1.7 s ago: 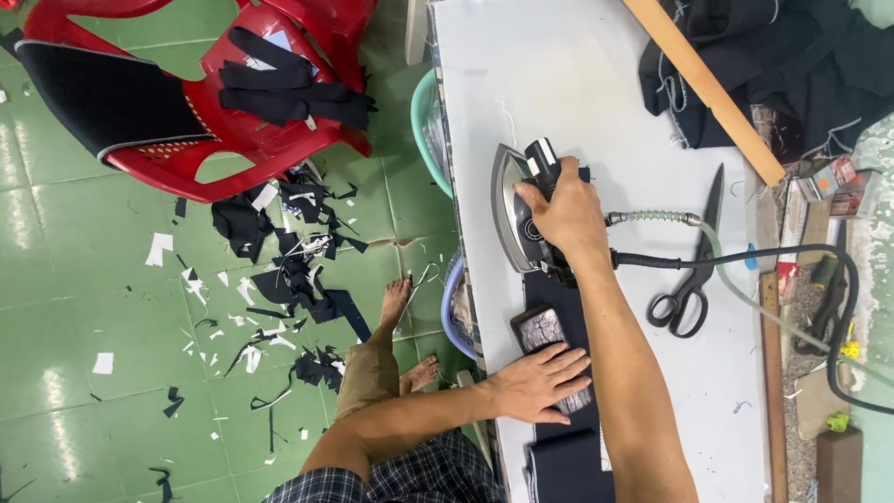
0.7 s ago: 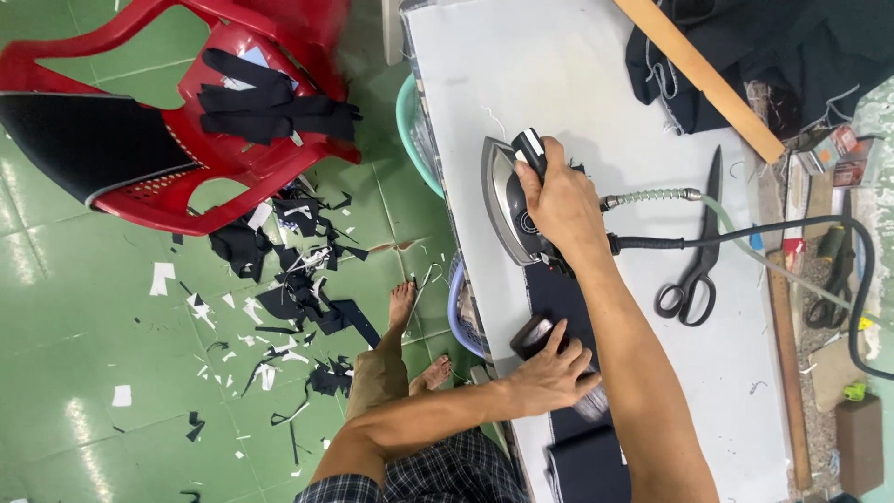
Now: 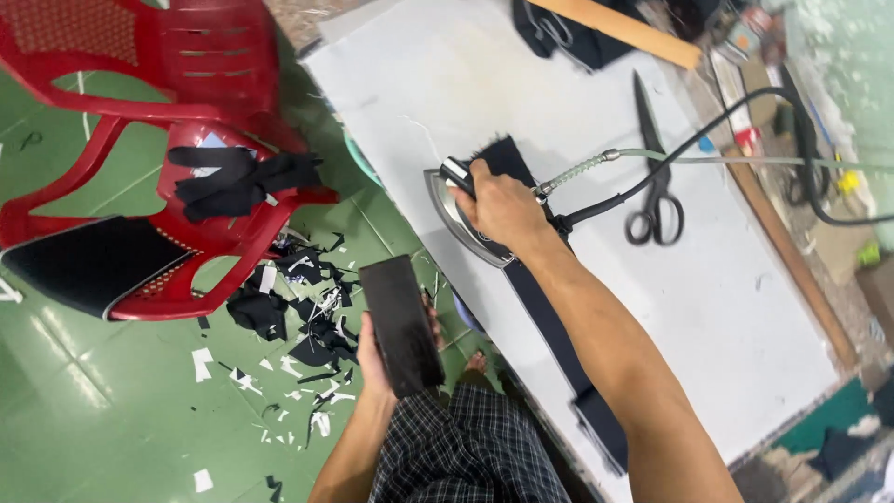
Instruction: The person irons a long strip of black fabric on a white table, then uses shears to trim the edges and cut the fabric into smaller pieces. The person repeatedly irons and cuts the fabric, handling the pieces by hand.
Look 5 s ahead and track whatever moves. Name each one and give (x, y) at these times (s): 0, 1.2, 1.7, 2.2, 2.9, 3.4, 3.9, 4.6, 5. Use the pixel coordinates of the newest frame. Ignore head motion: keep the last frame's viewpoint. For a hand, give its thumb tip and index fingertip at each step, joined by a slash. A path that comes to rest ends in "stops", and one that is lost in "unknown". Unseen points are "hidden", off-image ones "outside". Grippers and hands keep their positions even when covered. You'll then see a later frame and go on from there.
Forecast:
steam iron: (482, 212) (564, 363) (560, 362) (557, 347) (491, 182) (475, 163) (473, 156) (481, 151) (485, 153)
black rectangular pressing block: (401, 326) (390, 473) (281, 465) (287, 329) (313, 111) (389, 54) (392, 52) (396, 54) (405, 20)
left hand: (365, 308)/(423, 299) (351, 485)/(418, 460) (237, 485)/(287, 438) (243, 317)/(300, 306) (316, 94)/(313, 90) (384, 80)/(398, 32) (390, 71)/(399, 31) (391, 73)/(398, 33) (408, 48)/outside
right hand: (457, 194)/(477, 183) (534, 343)/(565, 327) (537, 341)/(566, 320) (546, 334)/(564, 323) (496, 146)/(521, 143) (497, 137)/(508, 155) (496, 129)/(511, 152) (503, 123)/(518, 144) (493, 122)/(514, 137)

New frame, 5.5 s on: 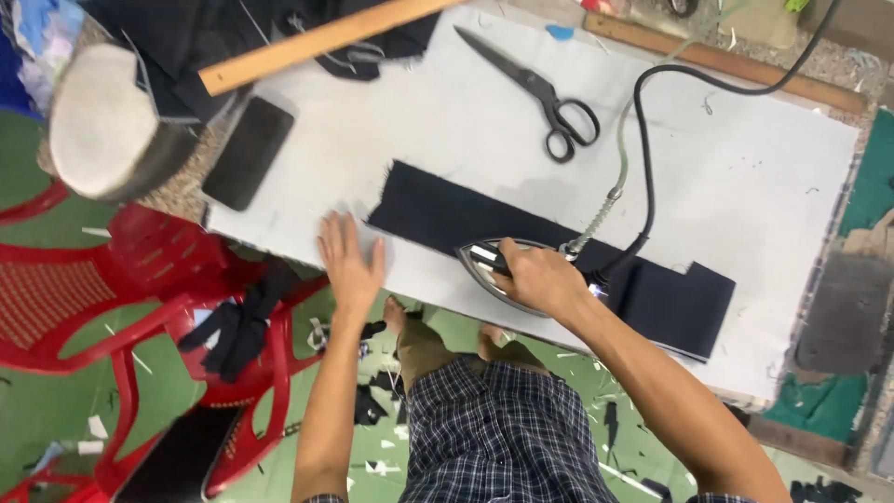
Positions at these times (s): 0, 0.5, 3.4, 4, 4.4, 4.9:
steam iron: (520, 277) (598, 322) (326, 235) (460, 258) (596, 260) (709, 169)
black rectangular pressing block: (249, 152) (249, 152) (249, 152) (249, 152) (262, 152) (562, 292)
left hand: (381, 241)/(350, 217) (395, 233)/(325, 205) outside (246, 208)/(209, 190) (280, 176)/(241, 144) (545, 314)/(567, 277)
right hand: (497, 280)/(509, 260) (569, 315)/(576, 296) (340, 229)/(375, 216) (445, 243)/(470, 240) (583, 224)/(602, 239) (675, 131)/(698, 144)

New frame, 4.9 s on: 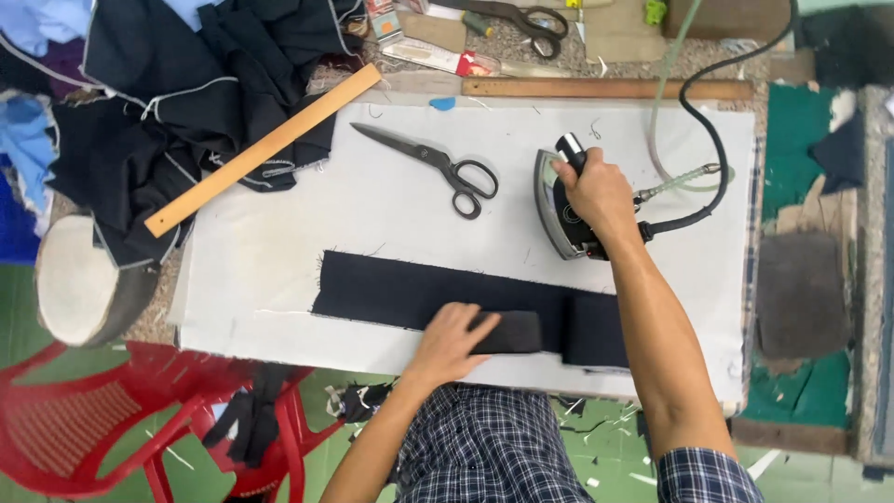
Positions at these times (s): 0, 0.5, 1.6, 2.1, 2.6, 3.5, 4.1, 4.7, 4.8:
steam iron: (576, 203) (592, 182) (583, 210) stops
black rectangular pressing block: (500, 333) (368, 295) (241, 227) (227, 232) stops
large tailor's shears: (439, 163) (439, 163) (393, 317) (320, 428) (294, 396) (294, 379) (334, 441) (473, 429) (479, 426)
long black fabric strip: (482, 300) (482, 300) (482, 300) (482, 300) (482, 300) (482, 300) (466, 305) (516, 314) (513, 315)
left hand: (490, 356)/(500, 318) (368, 323)/(357, 283) (253, 249)/(226, 221) (298, 328)/(293, 317) (299, 310)/(300, 309) (294, 310)/(296, 314) (301, 305)/(304, 306) (424, 338)/(437, 323) (420, 340)/(420, 315)
right hand: (555, 165)/(586, 169) (609, 214)/(602, 185) (381, 360)/(394, 349) (304, 471)/(322, 454) (276, 433)/(283, 425) (273, 416)/(284, 407) (322, 481)/(327, 470) (461, 470)/(451, 453) (472, 468)/(463, 450)

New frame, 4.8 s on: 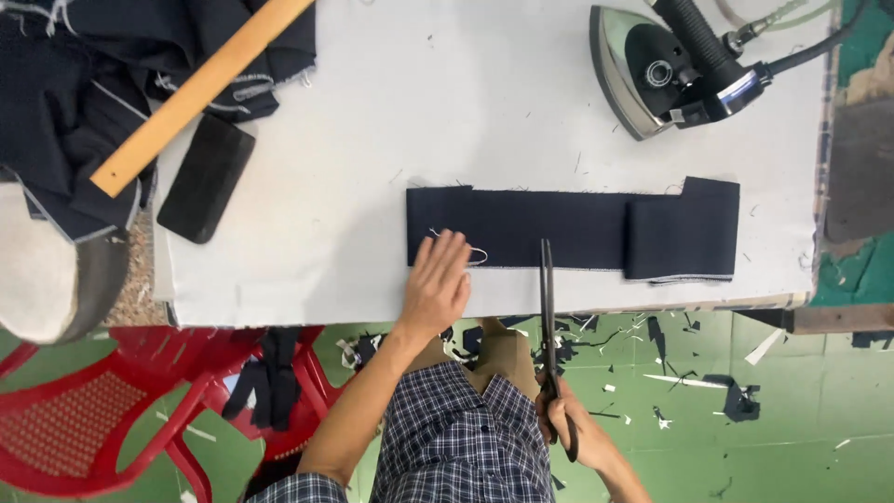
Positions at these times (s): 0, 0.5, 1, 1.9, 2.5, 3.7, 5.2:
large tailor's shears: (552, 356) (548, 353) (505, 378) (482, 343) (475, 332) (472, 315) (474, 270)
left hand: (468, 273)/(468, 244) (525, 308)/(543, 291) (463, 268)/(448, 224) (457, 257)/(462, 254) stops
right hand: (551, 400)/(528, 383) (549, 402)/(528, 378) (507, 423)/(496, 412) (488, 392)/(479, 379) (472, 383)/(471, 379) (473, 364)/(470, 357) (494, 321)/(481, 326)

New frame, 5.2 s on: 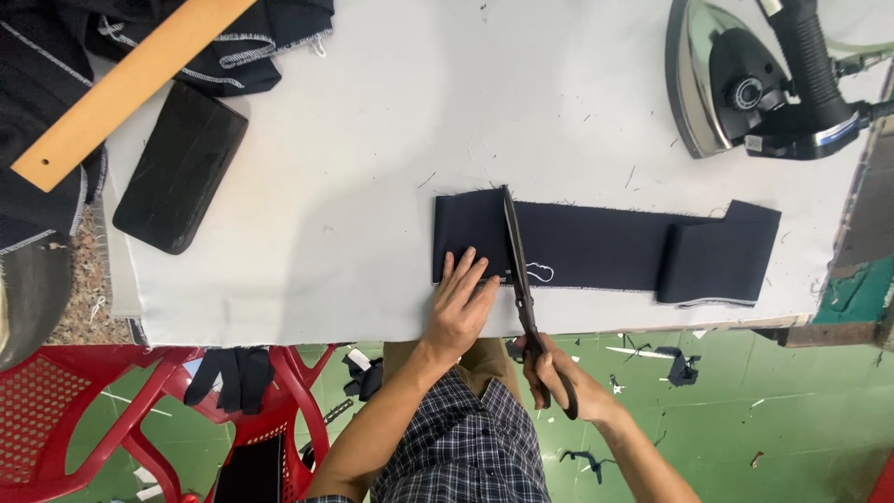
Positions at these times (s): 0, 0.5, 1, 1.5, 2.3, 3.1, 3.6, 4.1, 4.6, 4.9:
steam iron: (751, 84) (751, 84) (751, 84) (751, 84) (751, 84) (751, 84) (780, 52) (766, 59) stops
large tailor's shears: (525, 305) (552, 303) (653, 293) (631, 295) (629, 261) (575, 111) (521, 44) stops
long black fabric strip: (603, 249) (603, 249) (603, 249) (603, 249) (603, 249) (603, 249) (603, 249) (611, 247) (608, 249) (581, 231)
left hand: (493, 284)/(497, 280) (501, 286)/(501, 283) (512, 301)/(492, 282) (515, 285)/(476, 263) (514, 282)/(477, 260) (517, 284)/(484, 263) (511, 287)/(484, 265) (477, 270)/(474, 268) (436, 262)/(428, 250) (461, 273)/(434, 227)
right hand: (538, 357)/(512, 350) (579, 346)/(541, 344) (689, 329)/(661, 322) (665, 330)/(644, 321) (666, 291)/(646, 283) (590, 172)/(600, 134) (748, 71)/(780, 27) (690, 202)/(723, 171) (615, 327)/(642, 306) (651, 323)/(677, 303)

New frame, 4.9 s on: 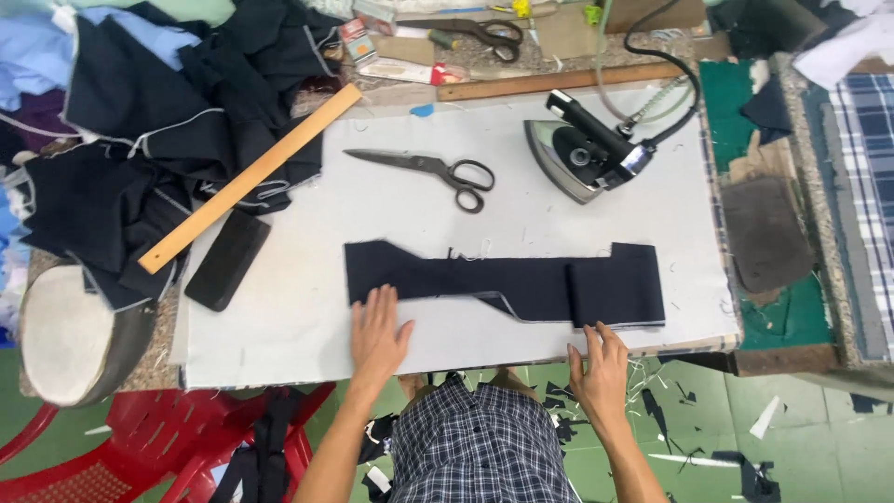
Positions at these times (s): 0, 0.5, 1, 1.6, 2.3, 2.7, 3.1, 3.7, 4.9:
long black fabric strip: (506, 284) (490, 297) (518, 297) (495, 296) (474, 295) (513, 294) (503, 294) (522, 299) (516, 297)
thin frayed black fabric trimming: hidden (446, 261) (362, 214) (344, 213) stops
left hand: (412, 320)/(392, 288) (422, 310)/(416, 298) (392, 235)/(373, 208) (419, 282)/(459, 276) (345, 323)/(331, 311) (399, 332)/(365, 312) (363, 324)/(360, 323) (374, 332)/(377, 316) (360, 304)/(356, 310)
right hand: (572, 349)/(587, 327) (604, 304)/(607, 299) (689, 297)/(707, 288) (489, 338)/(499, 302) (587, 294)/(617, 293) (654, 290)/(679, 281) (596, 303)/(604, 304) (699, 301)/(713, 301) (667, 285)/(677, 291)

